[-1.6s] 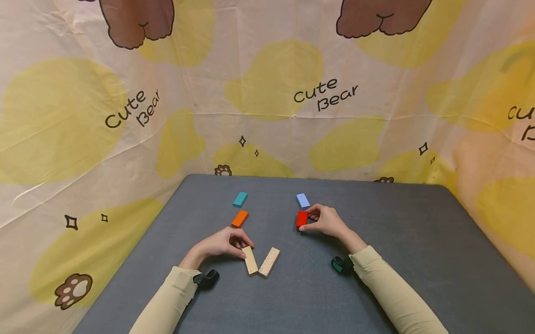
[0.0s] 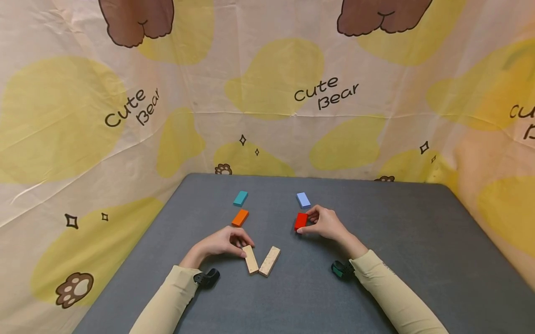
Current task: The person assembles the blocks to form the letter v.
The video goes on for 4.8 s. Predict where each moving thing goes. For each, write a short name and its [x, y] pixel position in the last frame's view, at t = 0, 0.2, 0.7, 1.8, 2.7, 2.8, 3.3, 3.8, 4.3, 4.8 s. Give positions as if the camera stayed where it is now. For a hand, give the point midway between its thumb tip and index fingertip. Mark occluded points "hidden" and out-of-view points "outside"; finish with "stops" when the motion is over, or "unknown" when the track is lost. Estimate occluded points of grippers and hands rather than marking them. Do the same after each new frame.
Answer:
red block: [301, 221] [299, 222] [298, 223] [293, 225] [288, 229] [288, 229] [285, 231] [283, 233] stops
right hand: [300, 224] [299, 225] [297, 226] [292, 229] [287, 233] [286, 233] [284, 235] [282, 237] stops

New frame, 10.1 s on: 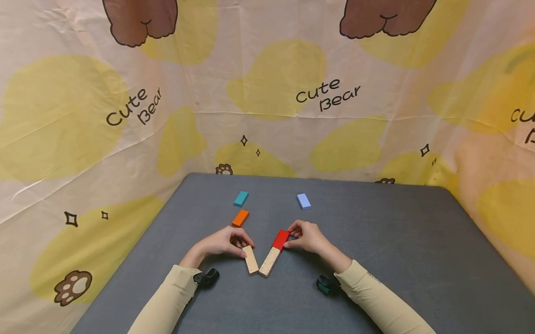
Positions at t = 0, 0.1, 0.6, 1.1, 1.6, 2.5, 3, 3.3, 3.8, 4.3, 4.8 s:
right hand: [283, 239] [284, 238] [290, 227] [293, 219] [299, 212] [307, 201] [305, 201] stops

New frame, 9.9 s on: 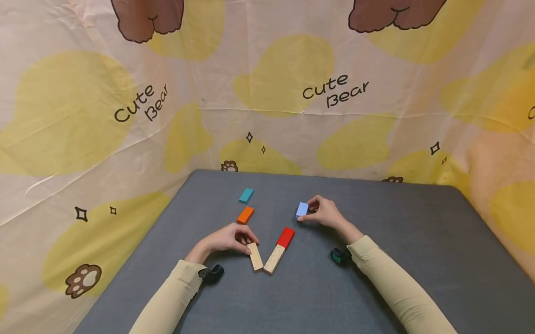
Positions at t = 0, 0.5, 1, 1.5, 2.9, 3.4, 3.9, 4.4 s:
light blue block: [302, 210] [300, 211] [298, 213] [295, 215] [295, 218] stops
right hand: [300, 212] [299, 214] [296, 216] [293, 219] stops

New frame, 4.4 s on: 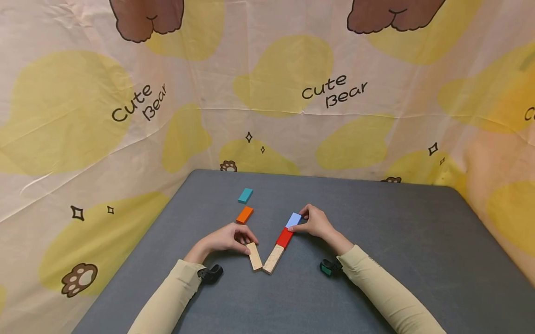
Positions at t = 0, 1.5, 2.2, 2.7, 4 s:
left hand: [251, 248] [244, 237] [242, 219] [239, 214] [240, 214]

